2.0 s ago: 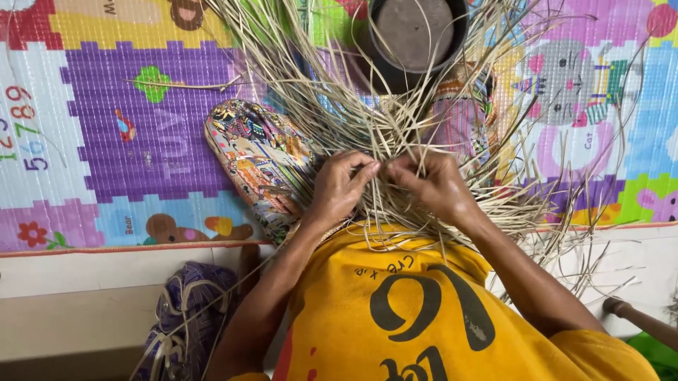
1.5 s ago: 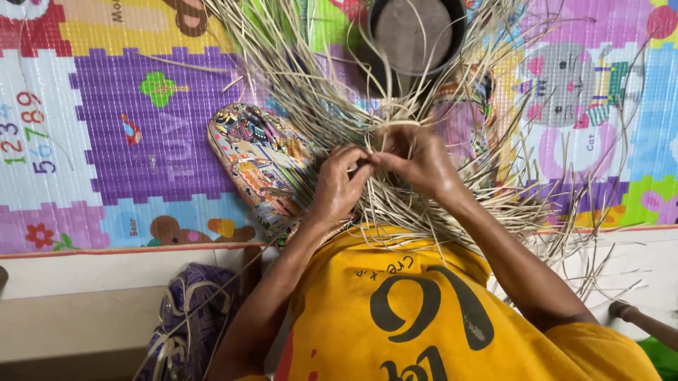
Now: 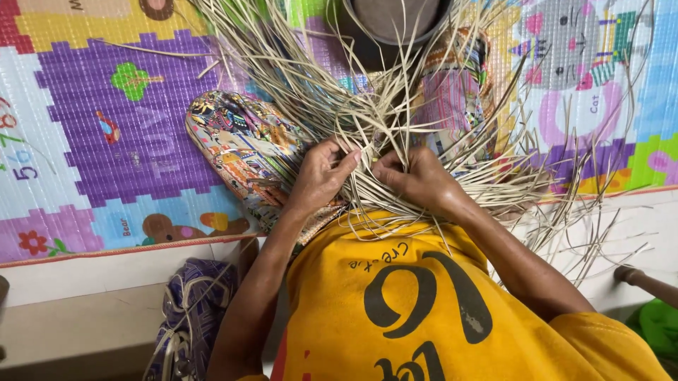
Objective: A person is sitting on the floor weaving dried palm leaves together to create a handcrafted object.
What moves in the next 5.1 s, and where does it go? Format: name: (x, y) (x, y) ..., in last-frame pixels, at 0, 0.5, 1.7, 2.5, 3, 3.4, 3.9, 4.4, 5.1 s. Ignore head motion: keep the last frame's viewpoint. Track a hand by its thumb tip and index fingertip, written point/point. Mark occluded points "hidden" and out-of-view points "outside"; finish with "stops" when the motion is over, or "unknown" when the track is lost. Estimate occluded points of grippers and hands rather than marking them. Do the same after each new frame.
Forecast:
left hand: (362, 155)/(355, 158) (360, 149)/(357, 159) (366, 154)/(367, 159) (365, 140)/(360, 147) (357, 137)/(356, 147) (356, 139)/(356, 147) (347, 142)/(346, 145) (363, 146)/(360, 151) (374, 157)/(367, 152)
right hand: (376, 181)/(375, 181) (393, 163)/(397, 157) (375, 161)/(368, 150) (384, 156)/(388, 150) (377, 155)/(377, 150) (373, 153)/(372, 146) (370, 149)/(372, 141) (385, 149)/(384, 143) (371, 157)/(377, 149)

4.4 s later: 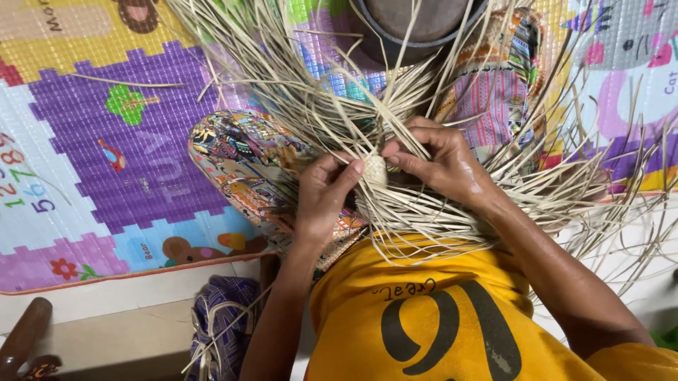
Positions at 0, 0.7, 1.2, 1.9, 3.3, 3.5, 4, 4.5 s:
woven palm leaf piece with long loose strands: (373, 169) (381, 177) (381, 176) (377, 169) (376, 168) (375, 168) (364, 171) (360, 176)
left hand: (363, 160)/(363, 163) (377, 170)/(370, 163) (374, 166)/(375, 162) (374, 163)/(369, 162) (363, 159)/(361, 156) (364, 164)/(363, 159) (353, 157)/(353, 157) (355, 153)/(352, 169)
right hand: (388, 160)/(386, 154) (373, 171)/(381, 160) (377, 171)/(386, 159) (393, 155)/(377, 148) (375, 155)/(377, 150) (377, 155)/(368, 149) (374, 166)/(372, 164) (369, 176)/(366, 173)

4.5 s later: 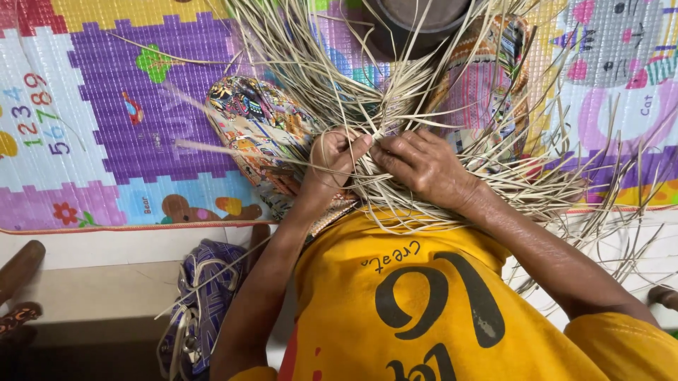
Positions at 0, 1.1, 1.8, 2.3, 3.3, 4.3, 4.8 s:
woven palm leaf piece with long loose strands: (373, 157) (386, 161) (382, 150) (376, 154) (384, 149) (380, 157) (382, 157)
left hand: (372, 134)/(365, 150) (378, 147)/(377, 159) (370, 141)/(370, 142) (369, 144)/(369, 144) (364, 135)/(368, 152) (374, 146)/(366, 156) (378, 146)/(366, 157)
right hand: (381, 158)/(379, 155) (395, 160)/(403, 160) (385, 110)/(396, 101) (369, 147)/(378, 137) (412, 137)/(416, 132) (373, 139)/(381, 134) (369, 127)/(370, 122)

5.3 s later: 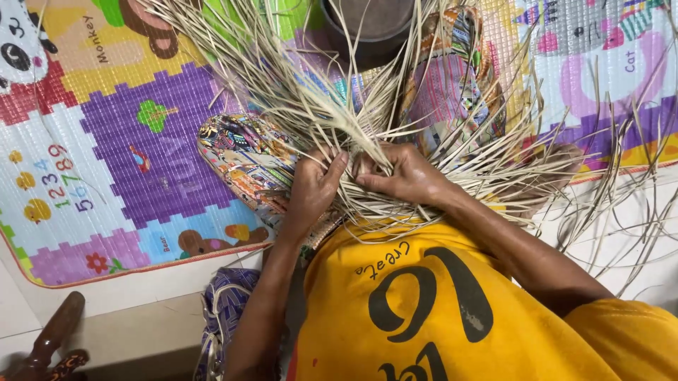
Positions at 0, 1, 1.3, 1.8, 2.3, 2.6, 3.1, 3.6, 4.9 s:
woven palm leaf piece with long loose strands: (355, 167) (354, 161) (347, 164) (353, 156) (355, 162) (353, 174) (346, 174) (346, 173) (341, 174)
left hand: (342, 153)/(344, 177) (335, 155)/(334, 154) (336, 148)/(332, 155) (341, 146)/(332, 139) (350, 143)/(341, 140) (209, 75)/(211, 78) (317, 186)/(326, 179) (328, 163)/(327, 159) (328, 167)/(337, 167)
right hand: (362, 184)/(366, 181) (349, 142)/(359, 133) (345, 160)/(358, 155) (545, 74)/(569, 17) (334, 213)/(366, 154) (369, 206)/(379, 186) (369, 203)/(376, 179) (362, 199)/(374, 184) (339, 147)/(350, 145)

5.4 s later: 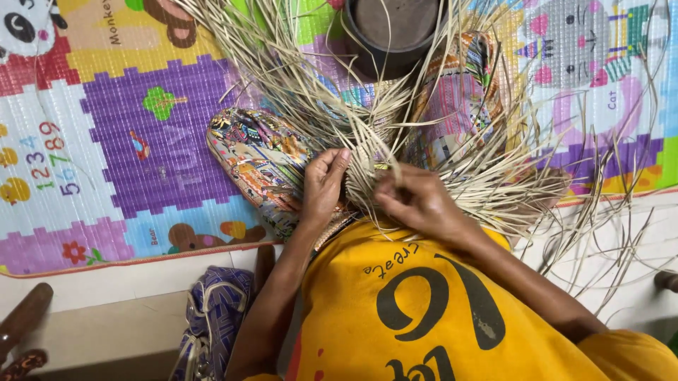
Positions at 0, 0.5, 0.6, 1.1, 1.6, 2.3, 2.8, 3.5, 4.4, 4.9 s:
woven palm leaf piece with long loose strands: (363, 175) (364, 165) (367, 164) (359, 156) (352, 156) (352, 150) (351, 154) (352, 158) (358, 162) (362, 181)
left hand: (347, 147)/(357, 156) (341, 159)/(351, 168) (341, 160)/(351, 169) (339, 140)/(343, 159) (336, 138)/(341, 153) (329, 143)/(331, 160) (330, 142)/(331, 155) (330, 148)/(334, 155) (328, 156)/(318, 169) (342, 197)/(342, 204)
right hand: (376, 199)/(377, 198) (618, 171)/(659, 146) (614, 112)/(642, 89) (345, 204)/(356, 179) (361, 199)/(354, 164) (355, 209)/(351, 161) (359, 210)/(349, 162) (354, 213)/(352, 155) (422, 216)/(422, 219) (362, 112)/(366, 109)

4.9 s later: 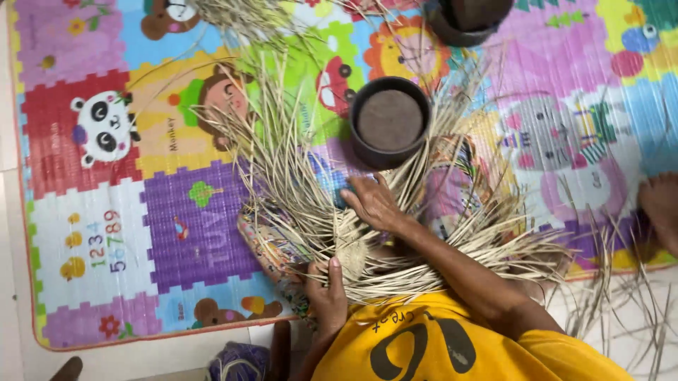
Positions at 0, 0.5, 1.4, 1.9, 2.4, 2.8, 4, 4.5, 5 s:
woven palm leaf piece with long loose strands: (350, 249) (322, 251) (310, 220) (326, 224) (353, 265) stops
single dried palm leaf strip: hidden hidden (291, 47) (397, 64) (314, 238) (328, 194) (425, 129) (331, 199) (332, 224)
left hand: (333, 263)/(335, 270) (309, 282)/(309, 286) (322, 236)/(324, 226) (320, 226)/(327, 222) (305, 257)/(305, 252) (324, 220)/(320, 195) (149, 293)/(124, 286) (325, 215)/(330, 214) (328, 235)/(328, 236)
right hand: (345, 193)/(350, 191) (333, 188)/(356, 197) (295, 53)/(301, 59) (422, 62)/(419, 61) unknown

